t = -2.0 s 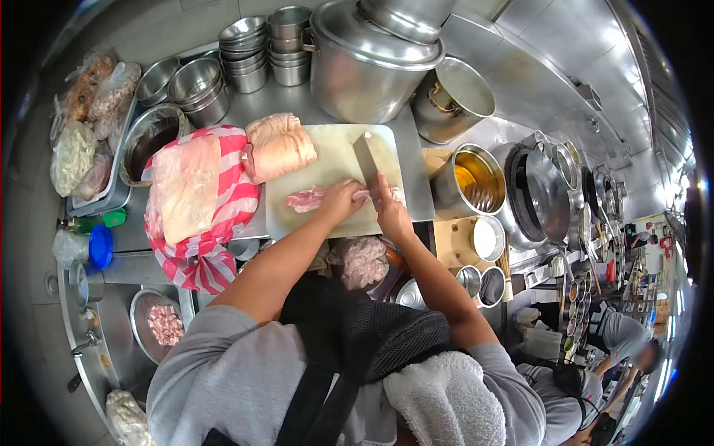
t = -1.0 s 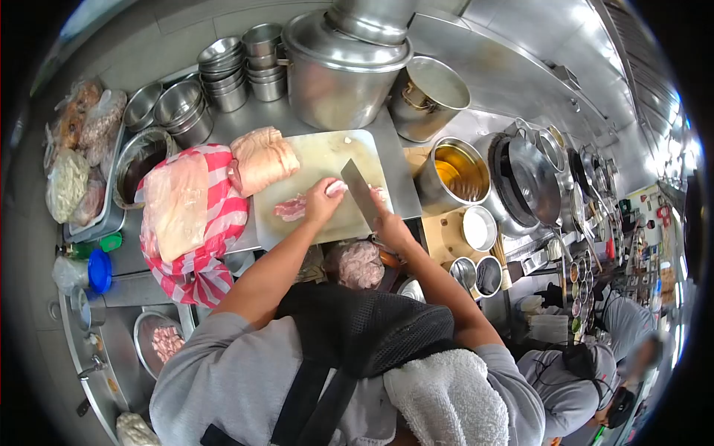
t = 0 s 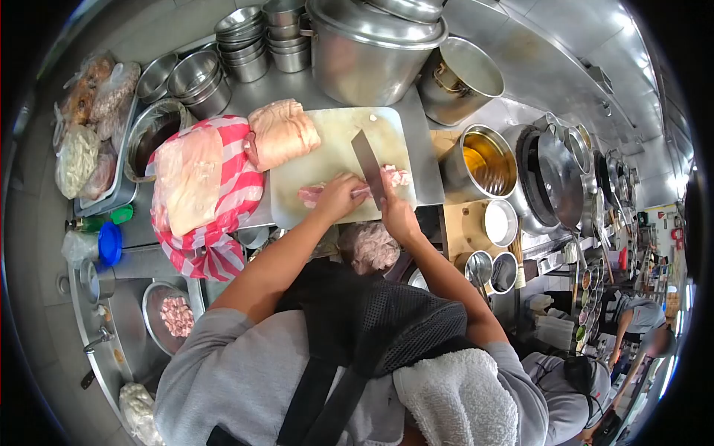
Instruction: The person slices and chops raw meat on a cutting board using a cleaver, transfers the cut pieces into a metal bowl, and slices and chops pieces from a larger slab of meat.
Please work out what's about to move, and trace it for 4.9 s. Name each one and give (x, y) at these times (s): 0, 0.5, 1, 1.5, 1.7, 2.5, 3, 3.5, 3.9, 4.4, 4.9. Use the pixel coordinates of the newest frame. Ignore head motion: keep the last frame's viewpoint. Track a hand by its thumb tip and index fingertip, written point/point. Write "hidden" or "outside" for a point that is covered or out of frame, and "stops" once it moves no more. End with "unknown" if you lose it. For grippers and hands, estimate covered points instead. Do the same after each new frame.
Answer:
steel cleaver: (367, 164) (365, 165) (364, 170) (373, 147) (357, 158) (350, 147) (378, 143) (365, 169) (350, 144) (365, 152) (361, 155)
strip of raw pork: (329, 194) (326, 191) (326, 194) (343, 189) (337, 192) (339, 188) (349, 188) (343, 190) (343, 192) (355, 187) (351, 192)
right hand: (383, 198)/(388, 165) (387, 205)/(384, 169) (386, 199)/(384, 166) (389, 187)/(396, 153) (378, 191)/(379, 159) (371, 178)/(367, 146) (394, 180)/(399, 146) (385, 202)/(386, 169) (372, 179)/(369, 147) (386, 180)/(383, 148) (381, 191)/(382, 158)

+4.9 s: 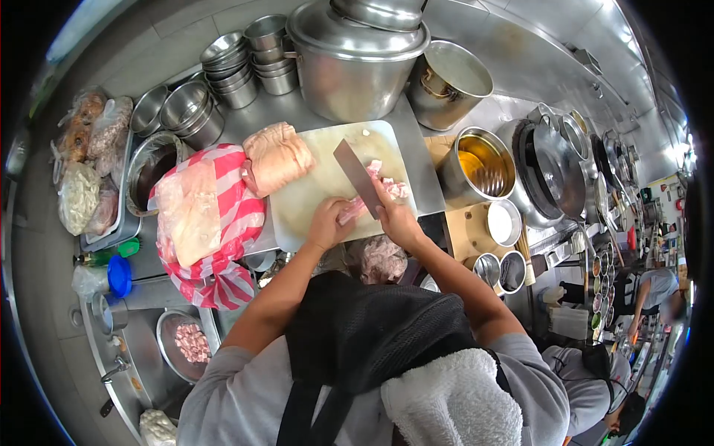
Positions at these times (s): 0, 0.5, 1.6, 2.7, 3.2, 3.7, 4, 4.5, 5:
steel cleaver: (356, 174) (370, 212) (379, 187) (340, 172) (364, 196) (362, 220) (359, 221) (348, 204) (346, 199)
strip of raw pork: (350, 211) (345, 212) (356, 211) (346, 211) (346, 215) (338, 218) (338, 221) (338, 218) (330, 218)
left hand: (354, 217)/(350, 202) (352, 213)/(353, 205) (361, 221)/(354, 199) (351, 211)/(347, 201) (352, 216)/(348, 203) (340, 228)/(333, 213) (344, 222)/(342, 210) (344, 219)/(343, 209) (339, 221)/(336, 211)
right hand: (380, 208)/(378, 175) (393, 242)/(387, 209) (400, 223)/(402, 190) (364, 206)/(360, 174) (394, 227)/(387, 196) (386, 251)/(383, 217) (384, 254)/(378, 219) (374, 241)/(367, 206) (370, 228)/(366, 196)

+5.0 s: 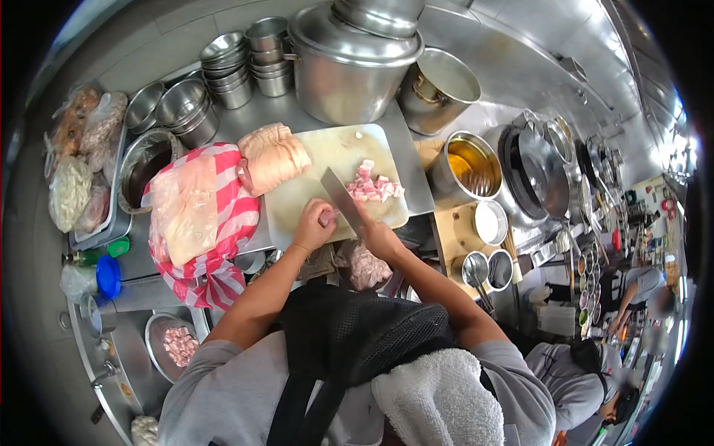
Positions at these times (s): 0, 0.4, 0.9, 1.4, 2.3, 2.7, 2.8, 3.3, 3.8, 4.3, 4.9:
steel cleaver: (341, 197) (358, 195) (334, 203) (356, 226) (355, 206) (429, 215) (431, 226) (424, 265) (437, 302) (424, 275) (412, 250)
left hand: (335, 220)/(332, 209) (341, 223)/(336, 204) (335, 223)/(332, 213) (333, 219)/(332, 211) (321, 206)/(322, 197) (362, 199)/(350, 175) (375, 195)/(365, 165) (374, 154)/(376, 146) (398, 172)/(395, 166) (392, 199)/(395, 191) (368, 213)/(377, 175)
right hand: (365, 226)/(361, 195) (377, 230)/(377, 198) (356, 233)/(353, 199) (380, 258)/(373, 224) (384, 237)/(378, 206) (433, 246)/(447, 221) (435, 255)/(446, 233) (428, 299)/(439, 278) (428, 331)/(446, 316) (420, 310)/(434, 290) (411, 279)/(423, 261)

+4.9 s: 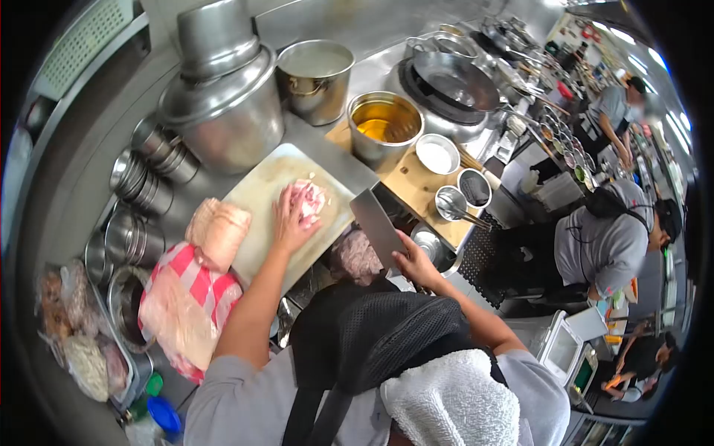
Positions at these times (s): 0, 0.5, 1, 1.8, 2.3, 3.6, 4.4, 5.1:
steel cleaver: (377, 227) (351, 196) (323, 216) outside (232, 340) (356, 224) (355, 235) (364, 224)
pile of diced pork: (307, 201) (313, 192) (298, 193) outside outside hidden hidden hidden
thick slab of skin-on pork: (219, 233) (219, 233) (219, 233) (219, 233) (219, 233) (213, 225) (191, 218) (272, 222)
left hand: (320, 222)/(305, 187) (329, 199)/(319, 176) (314, 197)/(294, 183) outside outside (226, 222)/(213, 205) (162, 210)/(171, 197) (253, 210)/(245, 198)
right hand: (393, 252)/(394, 229) (358, 219)/(359, 203) (329, 222)/(323, 204) outside (282, 355)/(262, 331) (383, 236)/(366, 208) (378, 250)/(374, 226) (384, 243)/(382, 221)

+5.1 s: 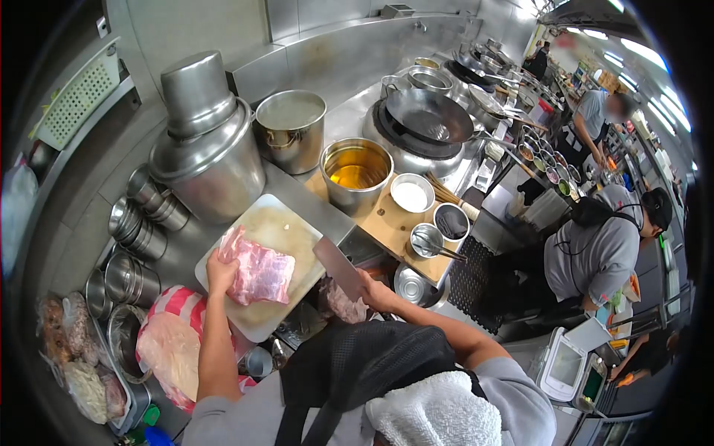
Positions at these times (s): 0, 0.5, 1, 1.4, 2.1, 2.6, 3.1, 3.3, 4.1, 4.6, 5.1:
left hand: (237, 258)/(229, 247) (229, 248)/(224, 235) (269, 254)/(248, 234) (280, 267)/(266, 249) (275, 281)/(266, 261) (268, 280)/(260, 269) (270, 282)/(260, 268) (273, 280)/(264, 267) (273, 280)/(260, 272) (280, 282)/(265, 274) (270, 264)/(249, 252)
right hand: (359, 285)/(356, 265) (359, 282)/(355, 262) (362, 283)/(357, 261) (366, 283)/(361, 262) (369, 281)/(363, 262) (362, 291)/(360, 276) (359, 297)/(358, 287) (362, 293)/(360, 282) (366, 286)/(366, 277) (366, 281)/(363, 266) (360, 266)/(349, 251)

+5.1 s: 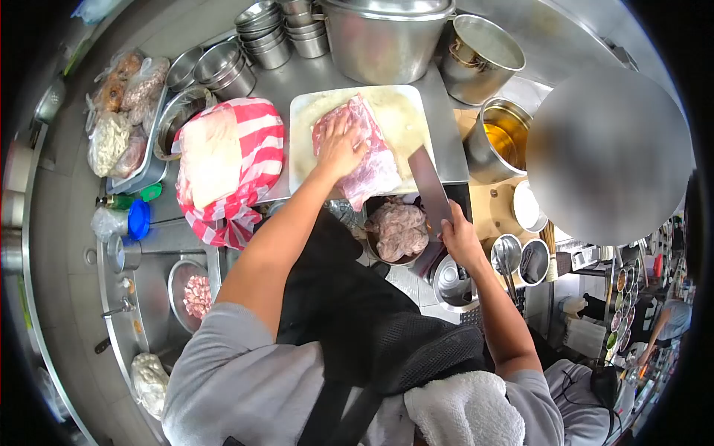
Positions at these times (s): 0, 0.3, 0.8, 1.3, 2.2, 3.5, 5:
steel cleaver: (430, 186) (419, 183) (421, 184) (424, 184) (429, 183) (377, 112) (381, 121)
thick slab of skin-on pork: (356, 149) (358, 146) (355, 148) (360, 132) (353, 143) (344, 143) (336, 147)
left hand: (368, 144)/(358, 118) (388, 131)/(377, 109) (348, 183)/(348, 159) (358, 144)/(358, 128) (367, 155)/(364, 140) (380, 136)/(373, 114) (379, 136)/(373, 118)
right hand: (444, 219)/(448, 197) (437, 216)/(439, 183) (436, 221)/(442, 189) (438, 219)/(447, 187) (442, 217)/(450, 184) (399, 154)/(391, 118) (397, 154)/(392, 124)

